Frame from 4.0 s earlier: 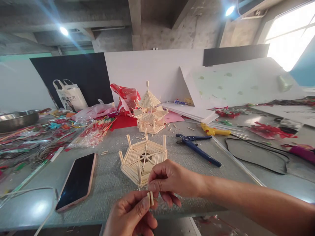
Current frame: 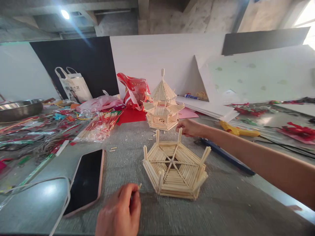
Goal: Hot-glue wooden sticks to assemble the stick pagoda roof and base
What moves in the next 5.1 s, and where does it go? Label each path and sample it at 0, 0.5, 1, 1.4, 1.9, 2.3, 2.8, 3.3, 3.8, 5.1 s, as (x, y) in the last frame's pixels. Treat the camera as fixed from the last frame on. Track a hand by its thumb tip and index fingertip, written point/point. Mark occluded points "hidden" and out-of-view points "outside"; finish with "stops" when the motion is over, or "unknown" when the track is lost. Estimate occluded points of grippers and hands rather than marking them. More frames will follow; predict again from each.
bunch of short wooden stick pieces: (140, 187) (139, 188) (145, 211) (145, 211) (144, 210) (144, 210) (142, 210) (145, 216) (144, 211) (147, 218)
left hand: (134, 194)/(137, 192) (137, 191)/(134, 190) (146, 211)/(148, 212) (148, 212)/(148, 207) (148, 218)/(147, 206) (147, 215)/(146, 205) (147, 218)/(145, 208) (149, 219)/(142, 210) (146, 220)/(152, 224) (148, 222)/(151, 230)
right hand: (178, 132)/(182, 133) (175, 235)/outside (148, 209)/(150, 216) (148, 208)/(150, 213) (148, 208)/(149, 214) (147, 207)/(148, 215) (145, 208)/(147, 214) (146, 219)/(146, 223) (144, 213)/(147, 215) (146, 213)/(147, 221)

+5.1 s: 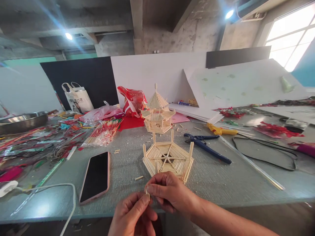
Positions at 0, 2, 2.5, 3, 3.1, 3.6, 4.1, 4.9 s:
blue cutting pliers: (205, 145) (204, 146) (215, 148) (232, 151) (225, 148) (203, 145) (201, 143) (201, 140)
bunch of short wooden stick pieces: (147, 193) hidden hidden hidden (190, 145) (181, 135) (180, 133) (179, 129)
right hand: (146, 188)/(147, 196) (198, 146)/(202, 138) unknown

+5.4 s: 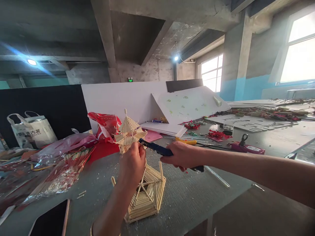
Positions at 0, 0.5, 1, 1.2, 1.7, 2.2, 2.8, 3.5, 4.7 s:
blue cutting pliers: (161, 150) (157, 136) (152, 134) (153, 135) (152, 136) (152, 139) (150, 138) (152, 137) (164, 143)
left hand: (140, 147)/(141, 149) (139, 132)/(139, 134) (136, 130)/(134, 129) (138, 131)/(135, 129) (138, 133)/(136, 130) (142, 135)/(139, 132) (141, 134)/(138, 135) (141, 133)/(139, 135) (102, 212)/(101, 218)
right hand: (164, 160)/(173, 165) (153, 146)/(164, 146) (145, 140)/(155, 142) (147, 143)/(157, 142) (145, 142)/(153, 143) (146, 148)/(156, 147) (144, 146)/(155, 147) (146, 144)/(156, 146) (161, 147)/(162, 151)

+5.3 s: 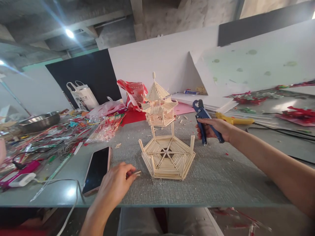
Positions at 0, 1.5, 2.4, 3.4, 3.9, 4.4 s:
short wooden stick piece: (138, 173) (135, 167) (134, 164) (130, 161) (132, 161) (132, 152)
left hand: (135, 174)/(137, 174) (137, 168)/(135, 170) (136, 166)/(136, 165) (130, 163)/(129, 161) (133, 161)/(132, 160) (137, 154)/(137, 149)

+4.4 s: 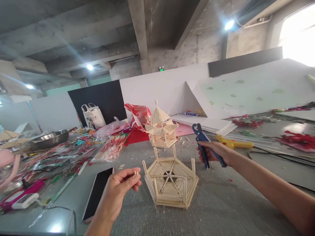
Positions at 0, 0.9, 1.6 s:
blue cutting pliers: (204, 142) (186, 130) (158, 137)
short wooden stick piece: (136, 173) (154, 159) hidden
left hand: (140, 175)/(140, 170) (158, 161)/(150, 148) (165, 163)/(163, 152)
right hand: (198, 143)/(199, 149) (178, 147)/(182, 146) (162, 161)/(162, 156)

